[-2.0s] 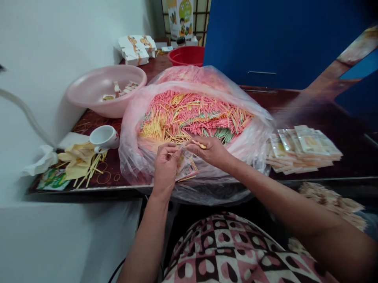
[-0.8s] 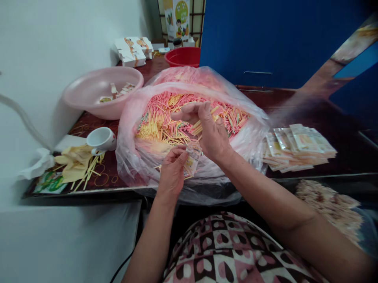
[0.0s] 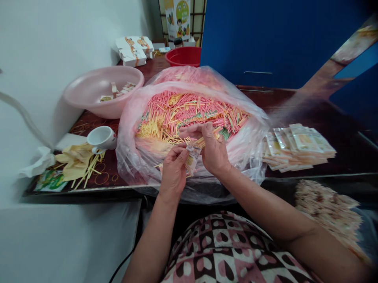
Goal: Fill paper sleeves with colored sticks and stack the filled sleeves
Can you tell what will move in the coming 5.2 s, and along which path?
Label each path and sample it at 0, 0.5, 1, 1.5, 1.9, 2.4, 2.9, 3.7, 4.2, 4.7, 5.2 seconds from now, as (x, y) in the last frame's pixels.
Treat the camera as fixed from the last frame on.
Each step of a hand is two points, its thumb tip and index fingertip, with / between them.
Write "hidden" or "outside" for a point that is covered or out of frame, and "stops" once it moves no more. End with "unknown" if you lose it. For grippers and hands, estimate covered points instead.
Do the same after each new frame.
small printed sleeve: (191, 159) (191, 152) (202, 149) (270, 143) (308, 130) (311, 139) stops
small printed sleeve: hidden hidden hidden hidden (190, 168) (184, 165) (185, 164) (175, 169) stops
bunch of yellow sticks: (198, 144) (190, 157) hidden hidden hidden hidden hidden hidden hidden hidden hidden
bunch of yellow sticks: hidden hidden hidden hidden hidden hidden hidden hidden hidden (161, 148) (166, 142)
left hand: (189, 150)/(184, 154) (188, 146)/(182, 149) (207, 155)/(196, 148) (218, 154)/(207, 144) (181, 156)/(175, 150) (177, 166)/(178, 165) (179, 162)/(179, 164) (169, 159)/(172, 161) (165, 166)/(164, 173) (165, 165)/(164, 174) (165, 164)/(167, 168)
right hand: (202, 121)/(181, 131) (188, 144)/(184, 135) (202, 146)/(201, 151) (273, 136)/(267, 141) (316, 126)/(310, 125) (253, 139)/(244, 135) (183, 159)/(194, 165) (174, 151)/(168, 152) (171, 149)/(162, 151) (162, 148)/(162, 149) (165, 139)/(165, 142)

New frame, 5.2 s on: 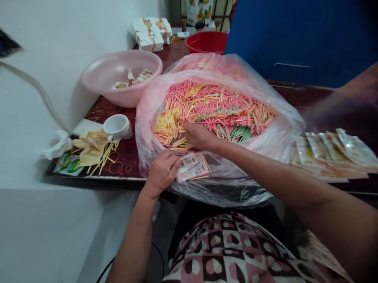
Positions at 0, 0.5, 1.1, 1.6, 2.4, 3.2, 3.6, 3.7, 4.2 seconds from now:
small printed sleeve: (189, 165) (189, 163) (189, 158) (193, 156) (181, 148) (189, 151) (198, 154) (202, 153) (213, 151)
bunch of yellow sticks: (182, 135) (196, 125) (220, 115) (207, 130) (180, 154) (187, 156) hidden hidden hidden
single yellow stick: hidden hidden hidden hidden (200, 135) (213, 114) (205, 140) hidden hidden
left hand: (181, 160)/(182, 163) (179, 156)/(182, 157) (187, 151)/(181, 152) (194, 147)/(185, 149) (179, 143)/(171, 147) (187, 146)/(178, 148) (198, 145)/(188, 147) (199, 144)/(190, 147) (203, 150)/(200, 152)
right hand: (182, 132)/(181, 135) (189, 131)/(192, 137) (220, 106)/(209, 114) (206, 126)/(193, 133) (200, 134)/(200, 140) (206, 119)/(203, 113) (208, 133)/(198, 135) (208, 137)/(197, 132) (219, 148)/(209, 144)

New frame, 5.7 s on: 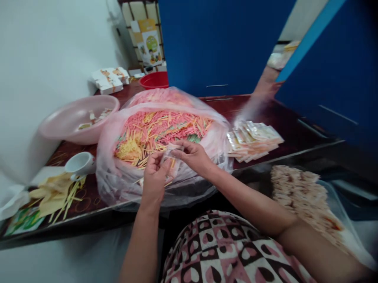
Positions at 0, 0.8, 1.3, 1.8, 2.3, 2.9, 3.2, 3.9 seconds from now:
small printed sleeve: (172, 160) (272, 114) (265, 133) stops
small printed sleeve: (158, 179) (158, 179) (164, 177) (164, 176) (161, 178) (158, 179) (150, 172) (158, 173)
left hand: (172, 158)/(166, 155) (155, 162)/(147, 157) (160, 174)/(159, 174) (157, 171)/(157, 176) (155, 171)/(155, 175) (150, 169)/(152, 174) (138, 167)/(142, 169) (152, 172)/(156, 171)
right hand: (169, 152)/(168, 145) (275, 112)/(268, 118) (266, 122)/(262, 118) (171, 164)/(173, 169) (157, 172)/(162, 175) (157, 173)/(168, 176) (161, 168)/(173, 173) (153, 165)/(168, 171)

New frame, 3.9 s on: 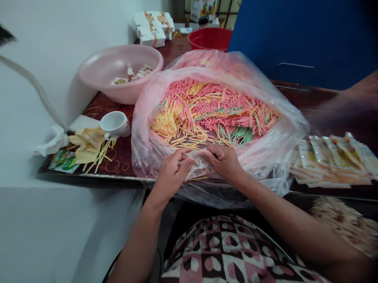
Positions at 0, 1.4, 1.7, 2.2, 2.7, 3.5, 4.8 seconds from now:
small printed sleeve: (198, 161) (196, 163) (196, 164) (193, 161) (191, 156) (214, 157) (199, 145)
bunch of yellow sticks: (194, 138) (192, 139) (195, 135) (208, 128) (216, 126) (224, 132) (213, 140)
left hand: (193, 159)/(195, 159) (190, 158)/(190, 162) (190, 157)/(191, 161) (187, 153)/(188, 154) (185, 148)/(183, 148) (213, 153)/(207, 155) (195, 142)/(187, 142)
right hand: (197, 151)/(210, 163) (194, 142)/(194, 142) (198, 138)/(196, 140) (203, 132)/(203, 138) (206, 132)/(201, 131) (214, 131)/(209, 127) (207, 140)/(206, 144)

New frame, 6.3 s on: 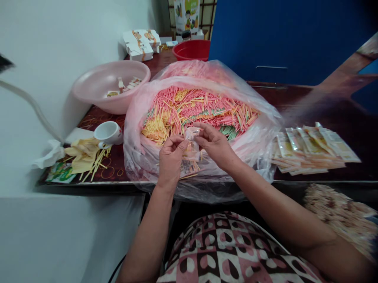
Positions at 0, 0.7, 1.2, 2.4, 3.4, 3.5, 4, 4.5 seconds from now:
small printed sleeve: (191, 145) (198, 139) (364, 118) (338, 143) stops
small printed sleeve: (188, 167) (188, 167) (188, 167) (189, 163) (179, 160) (180, 161) stops
left hand: (189, 141)/(182, 141) (204, 145)/(189, 128) (187, 145)/(176, 135) (183, 156)/(181, 159) (175, 154)/(176, 157) stops
right hand: (192, 137)/(190, 125) (199, 139)/(198, 142) (368, 114)/(354, 119) (195, 154)/(198, 157) (177, 145)/(190, 155) (181, 139)/(181, 143) (176, 132)/(174, 132) (179, 134)/(179, 136)

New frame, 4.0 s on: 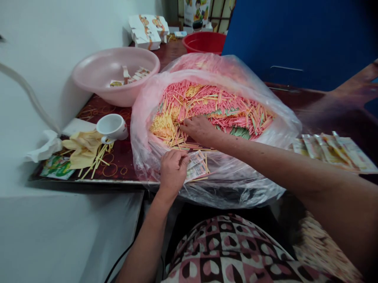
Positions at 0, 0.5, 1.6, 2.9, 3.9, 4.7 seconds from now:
small printed sleeve: (194, 164) (195, 164) (200, 160) (202, 150) (214, 154) (218, 145)
bunch of yellow sticks: (178, 128) (182, 128) (196, 131) hidden (222, 127) (207, 150)
left hand: (186, 157)/(188, 160) (186, 157)/(188, 159) (202, 150)/(199, 152) (195, 147)/(187, 148) (202, 147)/(194, 147) (205, 147)/(199, 145)
right hand: (187, 130)/(183, 130) (190, 133)/(188, 134) (193, 138)/(204, 143) (197, 139)/(200, 143) (217, 130)/(201, 130) (217, 137)/(214, 133)

